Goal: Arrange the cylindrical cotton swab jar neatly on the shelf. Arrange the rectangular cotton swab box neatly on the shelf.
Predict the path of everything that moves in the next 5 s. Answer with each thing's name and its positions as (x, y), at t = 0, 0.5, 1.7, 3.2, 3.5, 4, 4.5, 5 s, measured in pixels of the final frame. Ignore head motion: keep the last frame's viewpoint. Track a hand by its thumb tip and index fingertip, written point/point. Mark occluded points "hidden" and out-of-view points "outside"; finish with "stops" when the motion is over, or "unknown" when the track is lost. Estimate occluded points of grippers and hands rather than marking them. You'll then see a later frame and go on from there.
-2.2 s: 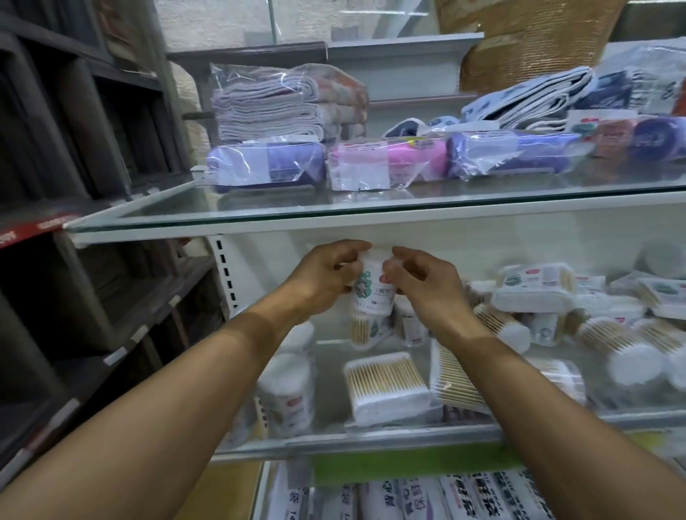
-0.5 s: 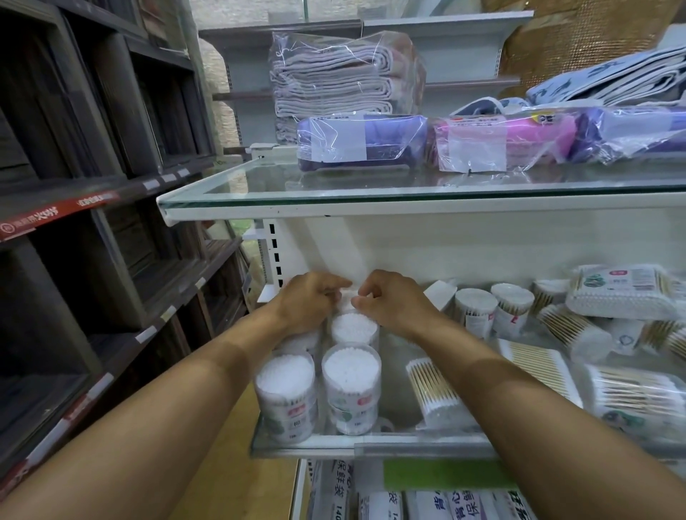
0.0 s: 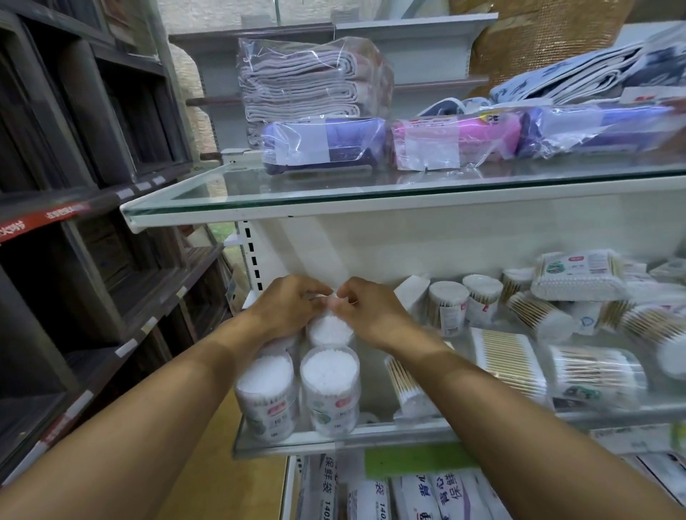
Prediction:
small swab jar with red label: (448, 307) (448, 307) (448, 307) (448, 307) (454, 307) (447, 308) (436, 294) (430, 319)
round clear jar of wooden swabs: (596, 377) (596, 377) (624, 363) (636, 390) stops
rectangular pack of wooden swabs: (411, 386) (411, 386) (508, 376) (554, 377) stops
rectangular pack of wooden swabs: (508, 362) (508, 362) (481, 299) (546, 341) stops
rectangular white cotton swab box: (413, 294) (413, 294) (486, 242) (610, 311) (609, 309) hidden hidden hidden
left hand: (328, 298)/(331, 289) (367, 286)/(372, 275) (446, 238)/(441, 224) (525, 355)/(538, 350) (446, 307)/(445, 288) (461, 299)/(453, 284) (446, 277)/(439, 267) (440, 313)/(437, 284)
right hand: (328, 298)/(338, 294) (379, 316)/(371, 306) (471, 330)/(471, 263) (568, 326)/(550, 283) (576, 314)/(558, 276) (543, 261)/(528, 247) (480, 276)/(476, 266) (481, 306)/(476, 283)

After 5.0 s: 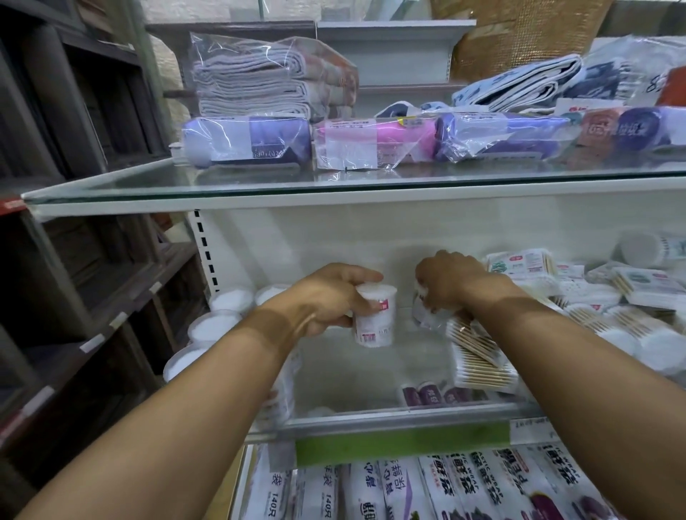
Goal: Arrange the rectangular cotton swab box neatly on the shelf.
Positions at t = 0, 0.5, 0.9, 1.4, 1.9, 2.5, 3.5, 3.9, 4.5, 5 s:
small swab jar with red label: (374, 315) (371, 357) (366, 362) (369, 368) (376, 376) stops
small clear jar of wooden swabs: (429, 306) (412, 306) (407, 326) (399, 311) (401, 281) (395, 280) (428, 343) (426, 373) (435, 381) (443, 388)
left hand: (380, 309)/(382, 282) (373, 358)/(370, 312) (369, 365)/(367, 321) (375, 377)/(375, 324) (395, 346)/(356, 278) (392, 307)/(377, 275) (382, 352)/(384, 322) (383, 354)/(382, 323) (393, 349)/(395, 317) (458, 301)/(455, 268)
right hand: (426, 303)/(424, 281) (408, 308)/(403, 273) (399, 315)/(392, 284) (404, 297)/(395, 267) (430, 276)/(409, 238) (410, 269)/(395, 239) (422, 337)/(399, 292) (419, 368)/(393, 319) (422, 379)/(395, 324) (460, 327)/(445, 288)

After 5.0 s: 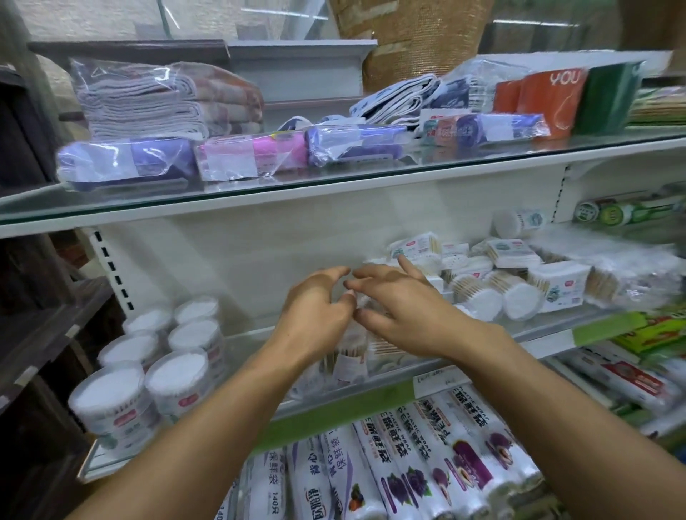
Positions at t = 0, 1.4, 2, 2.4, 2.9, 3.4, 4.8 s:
round swab jar with green logo: (519, 223) (519, 223) (519, 223) (524, 221) (534, 206) (505, 201) (273, 242)
left hand: (350, 283)/(348, 257) (500, 256)/(493, 228) (510, 233)/(498, 215) (509, 223)/(513, 224) (525, 214)/(543, 198) (492, 214)/(490, 195) (247, 251)/(238, 237)
right hand: (354, 305)/(342, 274) (564, 251)/(550, 226) (547, 226)/(546, 215) (524, 229)/(539, 217) (546, 207)/(550, 199) (523, 189)/(532, 190) (287, 232)/(291, 209)

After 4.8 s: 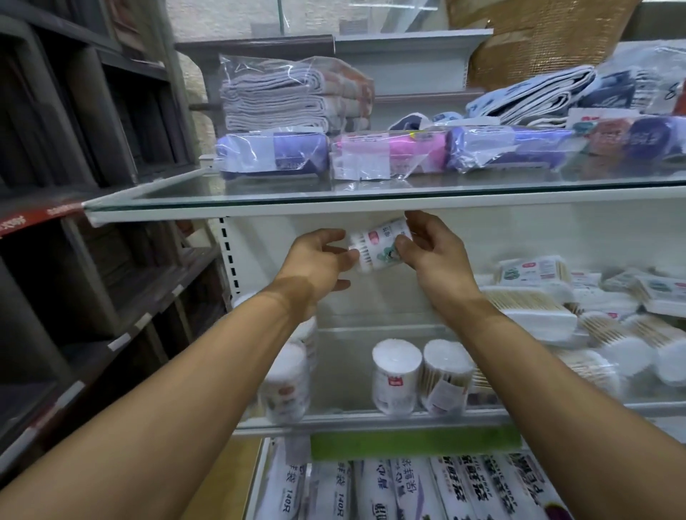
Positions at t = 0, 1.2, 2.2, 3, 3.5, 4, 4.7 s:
round swab jar with green logo: (381, 244) (335, 295) (339, 382) (342, 390) stops
left hand: (356, 251)/(346, 235) (326, 266)/(333, 247) (346, 374)/(361, 326) (368, 349)/(372, 305) (474, 326)/(475, 282) (543, 315)/(532, 269) (545, 333)/(540, 294)
right hand: (398, 237)/(404, 213) (337, 321)/(347, 256) (379, 381)/(359, 302) (387, 368)/(370, 303) (482, 335)/(477, 285) (568, 331)/(562, 285) (560, 335)/(550, 292)

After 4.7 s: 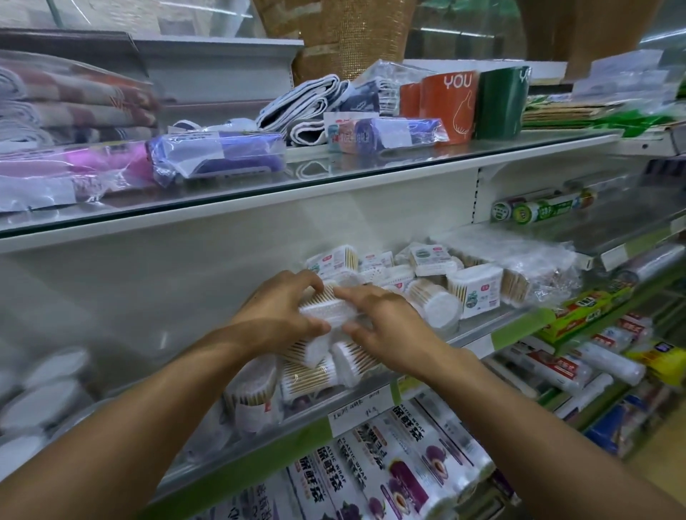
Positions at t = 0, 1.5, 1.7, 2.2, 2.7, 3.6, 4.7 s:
round clear jar of wooden swabs: (356, 360) (356, 360) (356, 360) (364, 355) (409, 302) (213, 273) (38, 319)
rectangular white cotton swab box: (327, 308) (326, 301) (325, 309) (324, 309) (327, 310) (294, 313) (294, 313)
left hand: (332, 321)/(326, 286) (331, 315)/(325, 278) (330, 324)/(326, 282) (326, 325)/(321, 278) (327, 323)/(320, 275) (198, 309)/(199, 233) (34, 333)/(38, 318)
right hand: (343, 320)/(332, 282) (382, 314)/(387, 284) (408, 327)/(372, 288) (371, 373)/(350, 318) (421, 324)/(406, 270) (236, 281)/(235, 252) (59, 266)/(66, 266)

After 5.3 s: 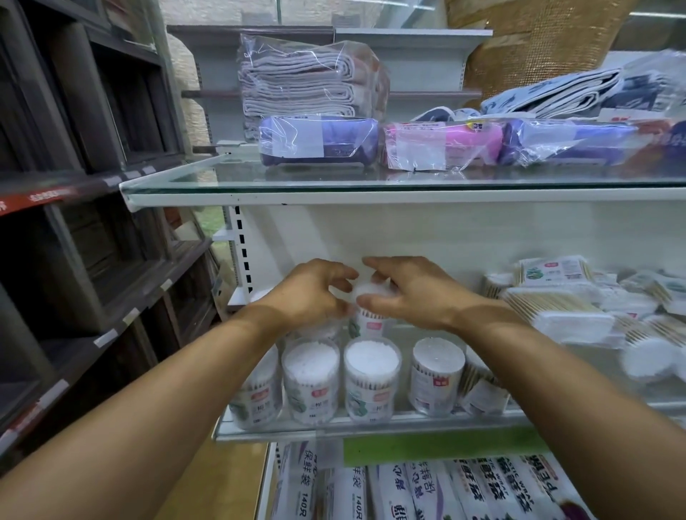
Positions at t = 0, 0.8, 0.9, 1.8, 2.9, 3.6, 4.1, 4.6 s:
round clear jar of wooden swabs: (371, 309) hidden hidden hidden hidden hidden (366, 324) (366, 324)
round clear jar of wooden swabs: (643, 350) (643, 350) (643, 350) (666, 346) outside (642, 258) (479, 244) (379, 249)
left hand: (354, 309)/(357, 269) (384, 288)/(393, 262) (406, 286)/(416, 258) (666, 319)/outside outside (645, 274)/(619, 258) (479, 254)/(480, 247) (369, 266)/(371, 250)
right hand: (359, 297)/(360, 252) (383, 304)/(384, 267) (405, 301)/(406, 264) (680, 333)/outside outside outside/(670, 249) (513, 223)/(514, 201) (387, 233)/(393, 230)

